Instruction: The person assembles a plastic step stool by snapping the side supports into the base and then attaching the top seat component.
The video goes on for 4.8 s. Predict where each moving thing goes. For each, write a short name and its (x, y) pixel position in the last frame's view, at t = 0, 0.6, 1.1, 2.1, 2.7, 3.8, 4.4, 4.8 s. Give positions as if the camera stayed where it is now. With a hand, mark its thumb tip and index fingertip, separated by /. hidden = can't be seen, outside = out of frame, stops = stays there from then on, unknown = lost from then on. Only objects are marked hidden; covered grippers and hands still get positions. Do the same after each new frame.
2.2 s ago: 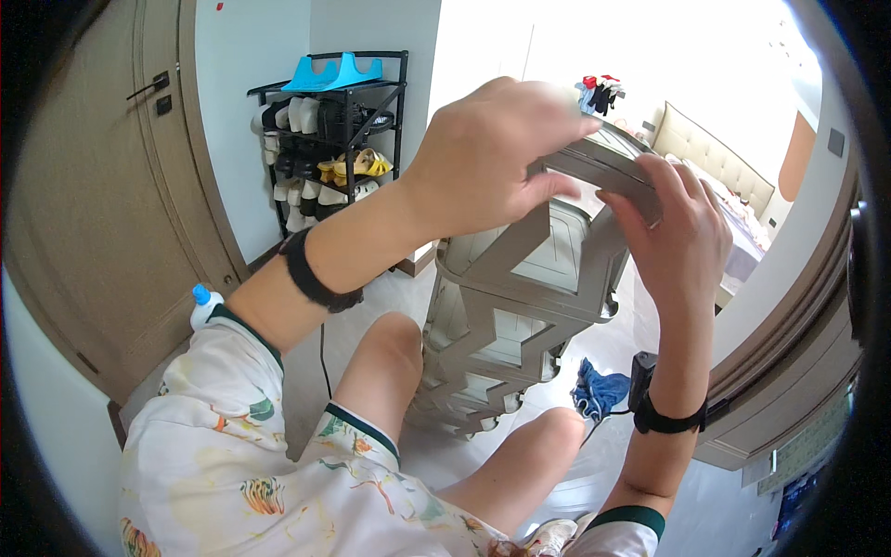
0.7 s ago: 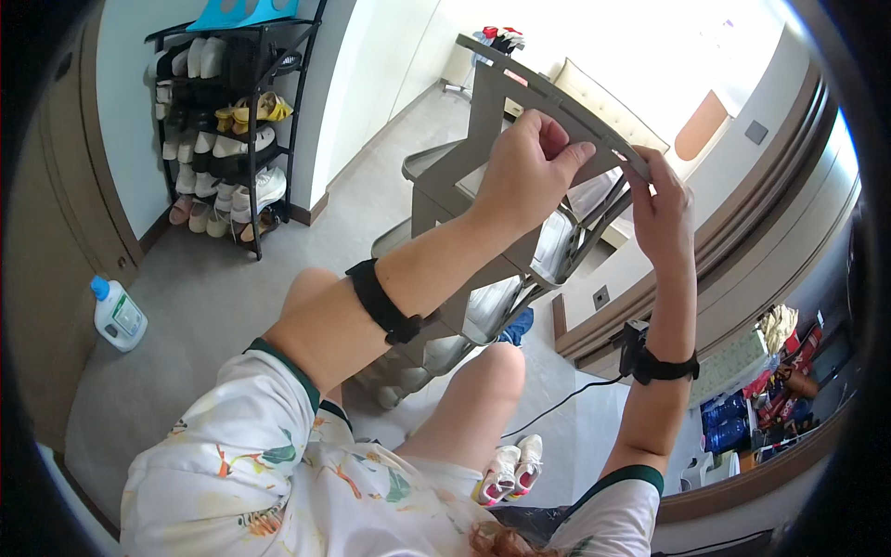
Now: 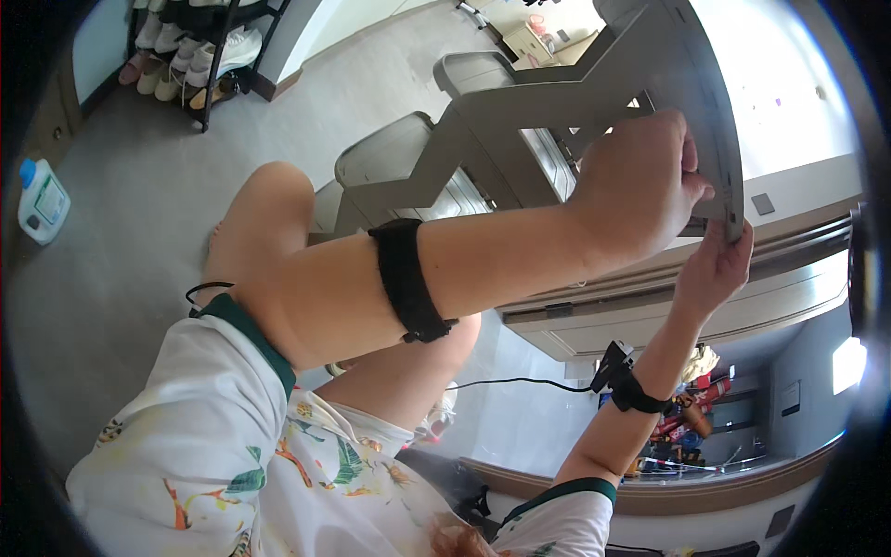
gray plastic tiered rack: (494, 167) (476, 163) (480, 155) (469, 156) (468, 148) (468, 159) (513, 186) (538, 194)
left hand: (698, 194)/(678, 171) (700, 175)/(676, 154) (704, 145)/(679, 146) (687, 129)/(677, 133) (661, 100)/(657, 44) (629, 59)/(659, 16) (670, 121)/(710, 118) (657, 126)/(707, 119)
right hand: (720, 213)/(723, 209) (723, 215)/(723, 216) (726, 225)/(723, 215) (723, 138)/(719, 103) (709, 120)/(712, 119) (670, 111)/(704, 81) (672, 208)/(724, 174) (674, 208)/(723, 176)

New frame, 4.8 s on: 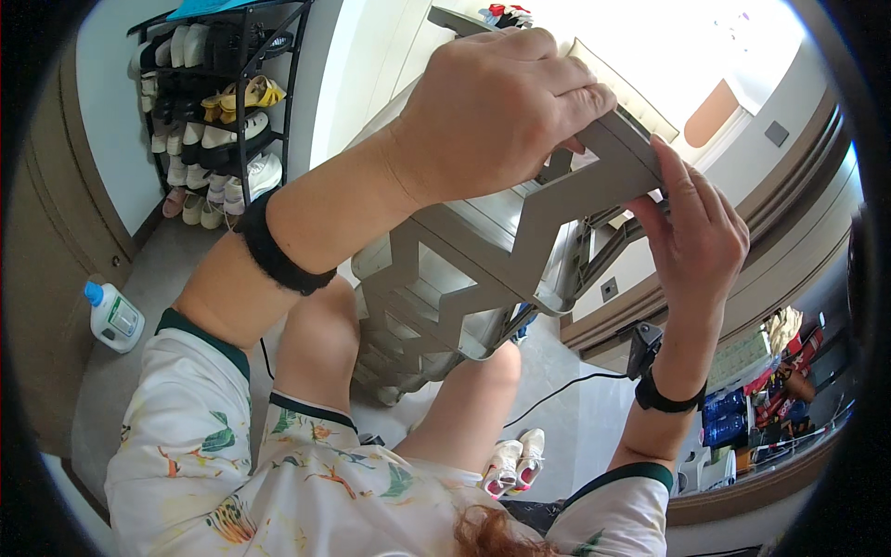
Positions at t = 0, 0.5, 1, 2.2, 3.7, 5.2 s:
gray plastic tiered rack: (480, 244) (485, 234) (512, 262) (506, 247) (517, 240) (498, 228)
left hand: (564, 130)/(601, 93) (538, 119)/(591, 83) (627, 182)/(659, 149) (563, 147)/(587, 69) (573, 142)/(622, 114) (456, 51)/(494, 28)
right hand: (625, 195)/(653, 135) (624, 222)/(687, 151) (621, 203)/(671, 162) (595, 150)/(630, 126) (624, 185)/(665, 151) (601, 172)/(631, 132)

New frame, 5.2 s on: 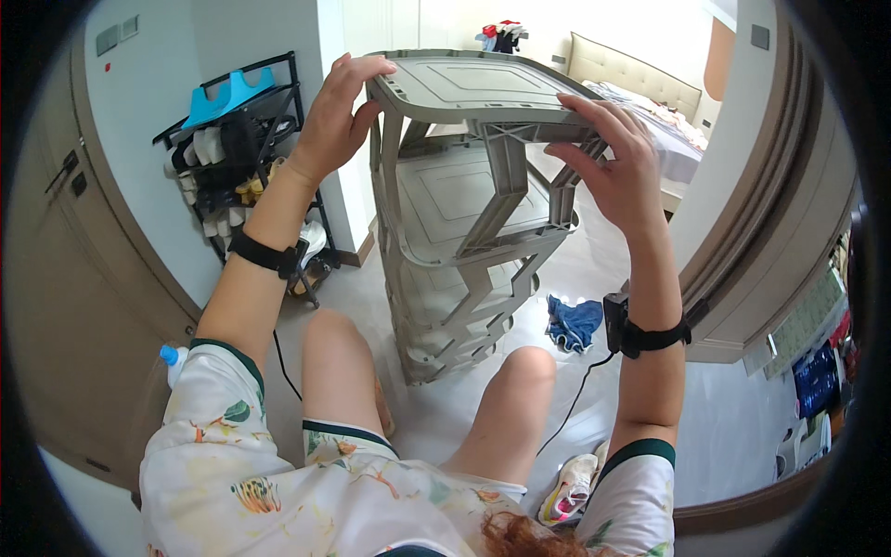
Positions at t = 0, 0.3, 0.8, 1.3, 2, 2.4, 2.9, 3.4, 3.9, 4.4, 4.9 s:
gray plastic tiered rack: (466, 237) (468, 227) (462, 207) (464, 218) (464, 224) (454, 227) (441, 247) (444, 224) (430, 226) (429, 228) (430, 241)
left hand: (386, 100)/(398, 69) (447, 113)/(473, 79) (460, 91)/(472, 78) (485, 133)/(476, 77) (473, 114)/(470, 80) (397, 95)/(407, 73) (326, 113)/(368, 94) (326, 90)/(345, 99) (287, 103)/(316, 98) (293, 70)/(325, 101) (307, 87)/(350, 95)
right hand: (554, 151)/(566, 98) (520, 123)/(536, 83) (545, 91)/(542, 90) (512, 121)/(511, 73) (530, 116)/(540, 72) (578, 125)/(581, 91) (505, 96)/(494, 53) (620, 80)/(555, 99) (632, 89)/(557, 95) (639, 88)/(567, 96) (625, 82)/(552, 76)

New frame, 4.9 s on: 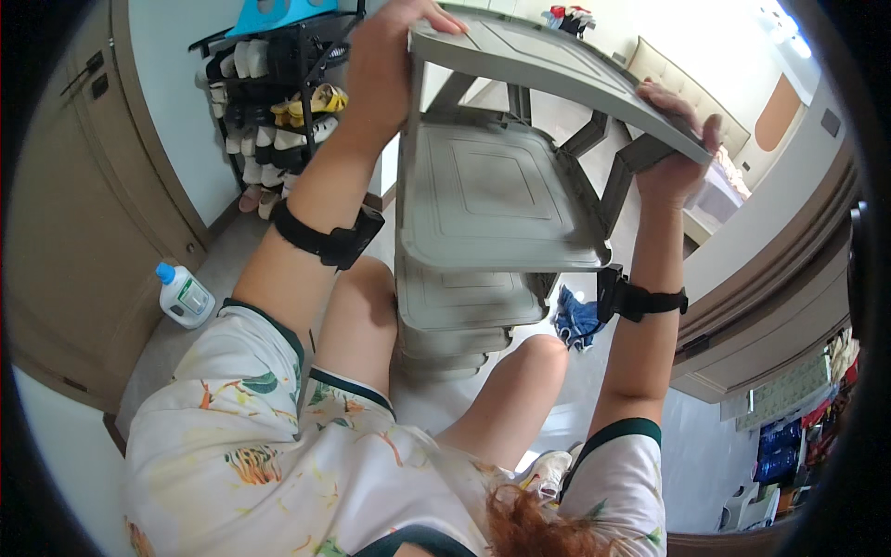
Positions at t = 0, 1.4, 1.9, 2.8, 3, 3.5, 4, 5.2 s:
gray plastic tiered rack: (494, 216) (475, 193) (488, 201) (605, 222) (568, 229) (549, 230) (570, 241) (578, 194)
left hand: (408, 11)/(447, 35) (363, 138)/(364, 131) (331, 167)/(335, 144) (453, 274)/(462, 292) (476, 263)/(486, 265) (453, 319)/(449, 297) (449, 306)/(441, 294) (488, 15)/(582, 72)
right hand: (718, 121)/(651, 87) (538, 337)/(505, 366) (565, 299)/(574, 287) (618, 223)/(606, 190) (561, 254)/(541, 224) (470, 309)/(460, 279) (480, 309)/(475, 280) (799, 249)/(743, 198)

